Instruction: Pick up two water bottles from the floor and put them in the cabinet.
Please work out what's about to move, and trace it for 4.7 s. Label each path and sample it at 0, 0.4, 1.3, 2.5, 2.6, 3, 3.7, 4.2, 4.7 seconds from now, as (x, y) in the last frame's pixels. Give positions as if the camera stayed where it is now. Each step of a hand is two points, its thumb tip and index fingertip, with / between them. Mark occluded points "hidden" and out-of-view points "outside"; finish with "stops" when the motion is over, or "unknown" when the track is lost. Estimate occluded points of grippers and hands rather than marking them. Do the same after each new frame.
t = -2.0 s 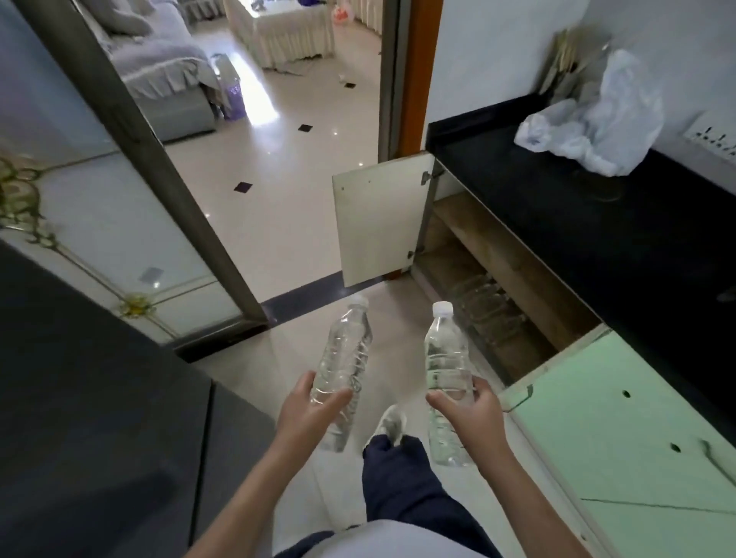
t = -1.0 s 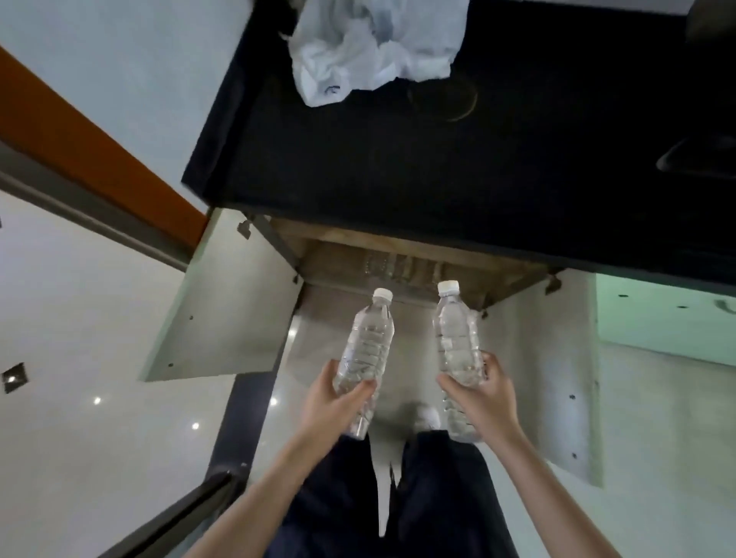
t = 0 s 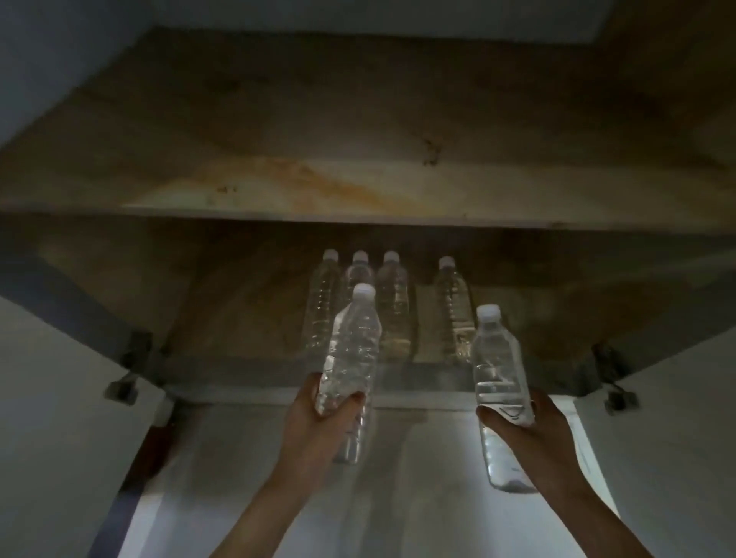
clear water bottle with white cap: (350, 368) (422, 364) (428, 360) (426, 316) (427, 314) (432, 307) hidden hidden hidden
clear water bottle with white cap: (503, 397) (507, 386) (503, 375) (492, 326) (491, 321) (496, 312) hidden hidden hidden
left hand: (358, 400)/(348, 393) (433, 387)/(420, 376) (442, 385)/(424, 367) (437, 347)/(414, 313) (437, 345)/(415, 311) (424, 362)/(410, 346) unknown
right hand: (475, 412)/(494, 394) (485, 389)/(502, 384) (485, 377)/(501, 383) (488, 337)/(494, 319) (488, 332)/(495, 314) (499, 352)/(509, 332) unknown

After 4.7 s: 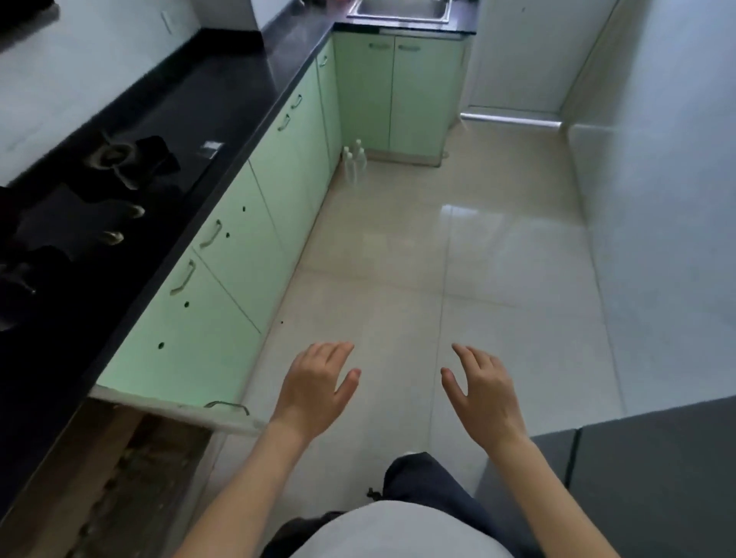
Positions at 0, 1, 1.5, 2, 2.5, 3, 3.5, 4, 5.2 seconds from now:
clear water bottle with white cap: hidden (354, 172) (354, 172) (354, 172) (354, 172) (354, 172) (356, 173) (363, 124) (396, 25)
clear water bottle with white cap: hidden (365, 168) (365, 168) (365, 168) (365, 168) (365, 168) (369, 166) (381, 112) (386, 11)
left hand: (355, 369)/(348, 352) (429, 96)/(424, 96) (417, 51)/(408, 59) (378, 54)/(368, 67) (358, 89)/(346, 97) (360, 171)/(347, 169) (361, 174)/(352, 173) (372, 121)/(360, 127) (400, 24)/(392, 27)
right hand: (445, 369)/(454, 353) (484, 100)/(489, 100) (459, 42)/(458, 43) (414, 48)/(414, 42) (382, 79)/(381, 75) (370, 163)/(369, 157) (368, 171)/(367, 164) (380, 116)/(379, 113) (392, 13)/(384, 11)

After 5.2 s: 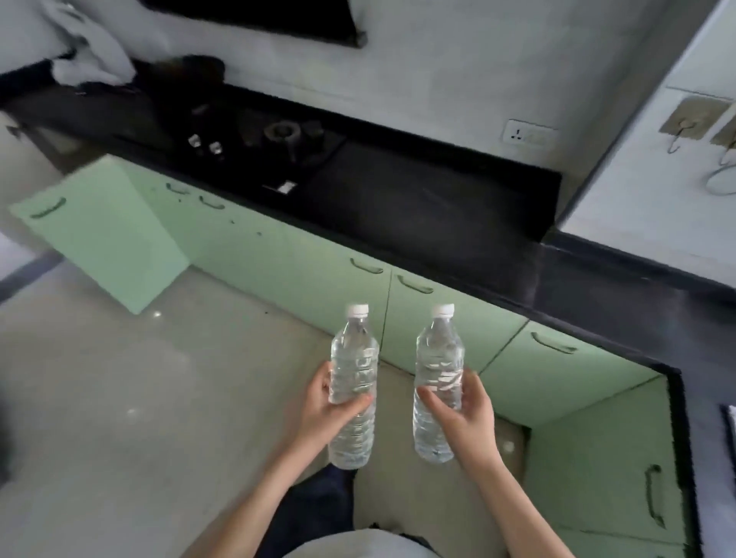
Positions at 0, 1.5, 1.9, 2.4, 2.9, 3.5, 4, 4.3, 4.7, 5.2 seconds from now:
clear water bottle with white cap: (353, 387) outside outside outside outside outside (59, 205) (109, 222) (120, 210) (129, 210)
clear water bottle with white cap: (438, 383) outside outside outside outside outside (72, 206) (112, 221) (120, 211) (123, 208)
left hand: (370, 404)/(356, 379) outside outside outside outside outside (61, 206)/(69, 208) (111, 225)/(111, 223) (123, 212)/(122, 213) (130, 209)/(129, 212)
right hand: (420, 394)/(436, 376) outside outside outside outside outside (79, 217)/(94, 216) (121, 230)/(129, 228) (129, 216)/(137, 216) (134, 209)/(139, 212)

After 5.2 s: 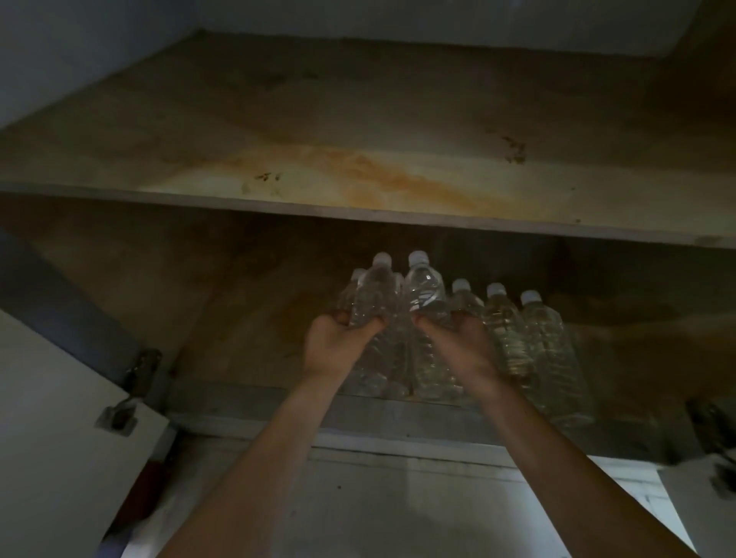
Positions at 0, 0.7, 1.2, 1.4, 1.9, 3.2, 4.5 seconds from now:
clear water bottle with white cap: (374, 322) (359, 324) (353, 316) hidden hidden hidden hidden
clear water bottle with white cap: (429, 322) (414, 326) (417, 308) (417, 308) hidden hidden hidden
left hand: (388, 317)/(376, 329) (366, 329)/(353, 316) (349, 351)/(341, 344) (337, 362)/(331, 361) unknown
right hand: (415, 313)/(418, 318) (405, 331)/(417, 311) (423, 341)/(440, 317) (476, 345)/(487, 319) unknown

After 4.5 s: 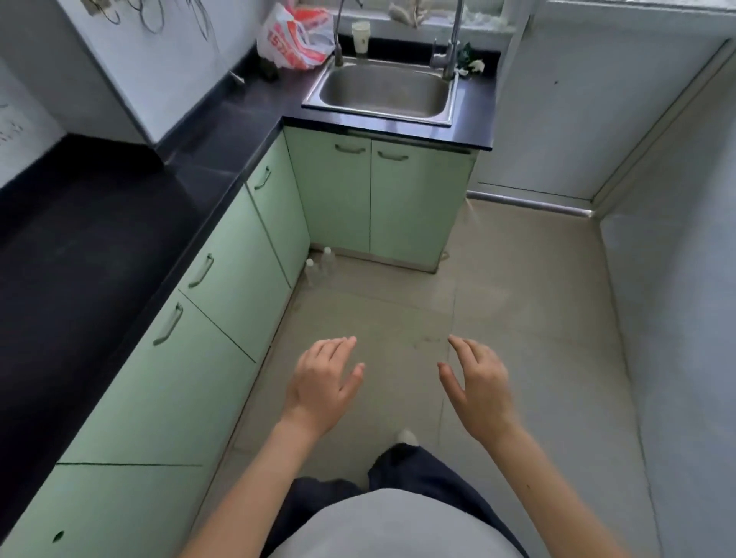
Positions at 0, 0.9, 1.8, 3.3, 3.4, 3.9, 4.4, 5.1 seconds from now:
clear water bottle with white cap: (312, 274) (312, 274) (312, 274) (319, 218) (321, 195) (347, 175) (392, 424) outside
clear water bottle with white cap: (329, 262) (329, 262) (329, 262) (351, 183) (356, 158) (372, 135) (345, 330) outside
left hand: (359, 363)/(351, 347) (307, 175)/(298, 181) (317, 277)/(304, 279) (334, 219)/(316, 222) (336, 195)/(317, 199) (355, 166)/(337, 176) (378, 408)/(379, 436) outside
right hand: (443, 362)/(451, 345) (356, 163)/(359, 158) (339, 263)/(339, 258) (356, 195)/(348, 183) (360, 170)/(351, 155) (374, 147)/(366, 135) (357, 343)/(335, 338) outside

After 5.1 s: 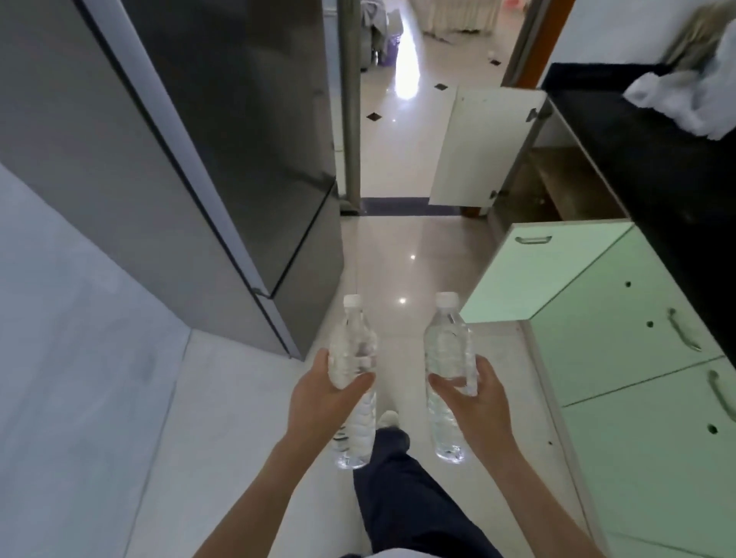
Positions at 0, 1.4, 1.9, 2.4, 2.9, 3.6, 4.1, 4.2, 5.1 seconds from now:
clear water bottle with white cap: (353, 382) (473, 93) (521, 62) (513, 100) (506, 194) (530, 222) stops
clear water bottle with white cap: (450, 377) (514, 115) (565, 74) (541, 115) (518, 218) (537, 238) (541, 244) (540, 243) (537, 237)
left hand: (369, 373)/(346, 362) (481, 102)/(477, 101) (526, 70)/(524, 69) (516, 109)/(516, 110) (509, 200)/(510, 199) (536, 225)/(532, 227) (538, 229)/(536, 231) (534, 228)/(535, 229) (517, 229)/(529, 222)
right hand: (428, 377)/(447, 364) (506, 121)/(515, 127) (556, 82)/(566, 90) (532, 121)/(541, 127) (514, 219)/(523, 226) (541, 238)/(542, 240) (546, 240)/(550, 247) (544, 242)/(549, 246) (525, 235)/(538, 235)

